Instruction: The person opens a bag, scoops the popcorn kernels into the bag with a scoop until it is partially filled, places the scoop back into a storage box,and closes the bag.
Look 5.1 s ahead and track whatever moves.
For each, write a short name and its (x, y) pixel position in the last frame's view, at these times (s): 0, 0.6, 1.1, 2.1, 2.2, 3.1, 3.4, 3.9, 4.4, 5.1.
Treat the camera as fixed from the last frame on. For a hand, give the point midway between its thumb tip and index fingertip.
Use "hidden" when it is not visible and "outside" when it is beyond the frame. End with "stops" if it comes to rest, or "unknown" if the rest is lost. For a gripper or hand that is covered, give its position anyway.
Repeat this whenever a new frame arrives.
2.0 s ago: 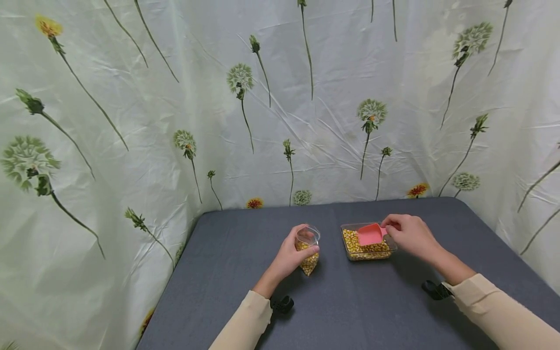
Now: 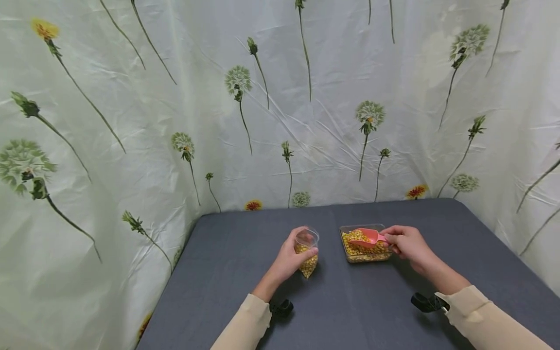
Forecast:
pink plastic scoop: (368, 238) (372, 236) (372, 235) (368, 231) (367, 230) (351, 227) (345, 227) (333, 228) (321, 230) (315, 233)
right hand: (382, 236) (385, 235) (388, 234) (385, 230) (385, 230) (369, 226) (361, 226) (349, 225) (336, 227) (328, 228)

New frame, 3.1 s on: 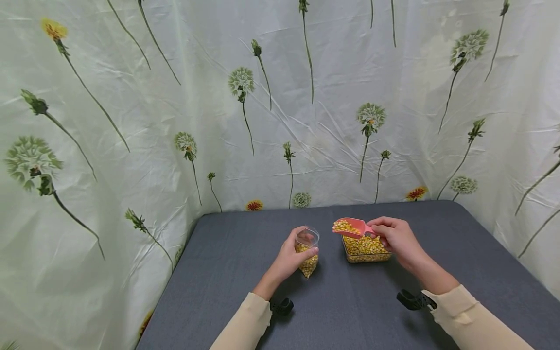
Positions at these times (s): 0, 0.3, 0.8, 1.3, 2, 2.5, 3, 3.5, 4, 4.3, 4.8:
pink plastic scoop: (352, 227) (345, 228) (334, 228) (322, 230) (316, 233) (316, 234) (325, 227) (356, 226) (367, 235) (378, 236) (359, 244)
right hand: (369, 226) (362, 226) (350, 225) (337, 227) (329, 228) (326, 228) (336, 223) (368, 220) (379, 230) (390, 230) (372, 238)

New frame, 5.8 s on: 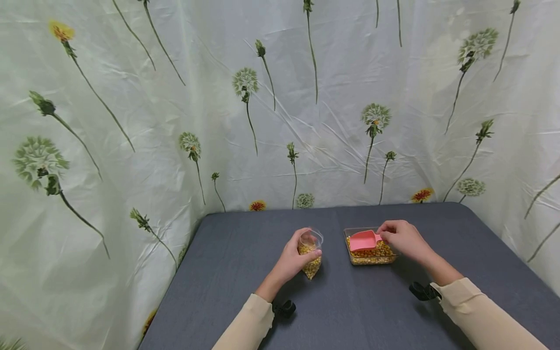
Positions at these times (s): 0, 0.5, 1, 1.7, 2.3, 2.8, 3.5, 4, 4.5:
left hand: (314, 240) (313, 240) (313, 239) (310, 233) (302, 229) (304, 231) (310, 234) stops
right hand: (379, 236) (376, 241) (376, 238) (369, 231) (354, 235) (339, 245) (315, 260) stops

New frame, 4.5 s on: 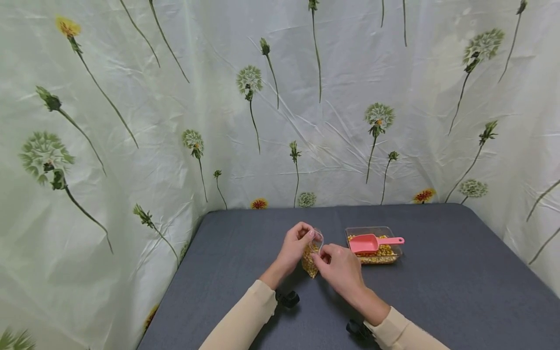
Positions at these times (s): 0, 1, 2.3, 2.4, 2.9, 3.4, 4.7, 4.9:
clear zip bag of popcorn kernels: (312, 255) (318, 259) (322, 261) (322, 261) (322, 261) (322, 263) (322, 267) (322, 268)
left hand: (312, 233) (304, 242) (306, 249) (305, 250) (309, 249) (310, 251) (318, 257) (320, 258)
right hand: (314, 262) (329, 252) (336, 250) (336, 250) (331, 252) (329, 253) (323, 259) (321, 259)

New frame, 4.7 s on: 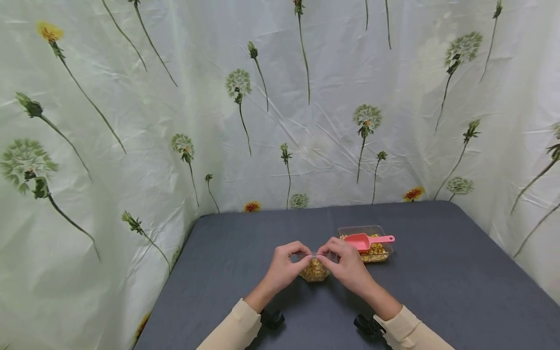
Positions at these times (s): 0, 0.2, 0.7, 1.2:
right hand: (315, 259) (313, 260) (324, 254) (330, 248)

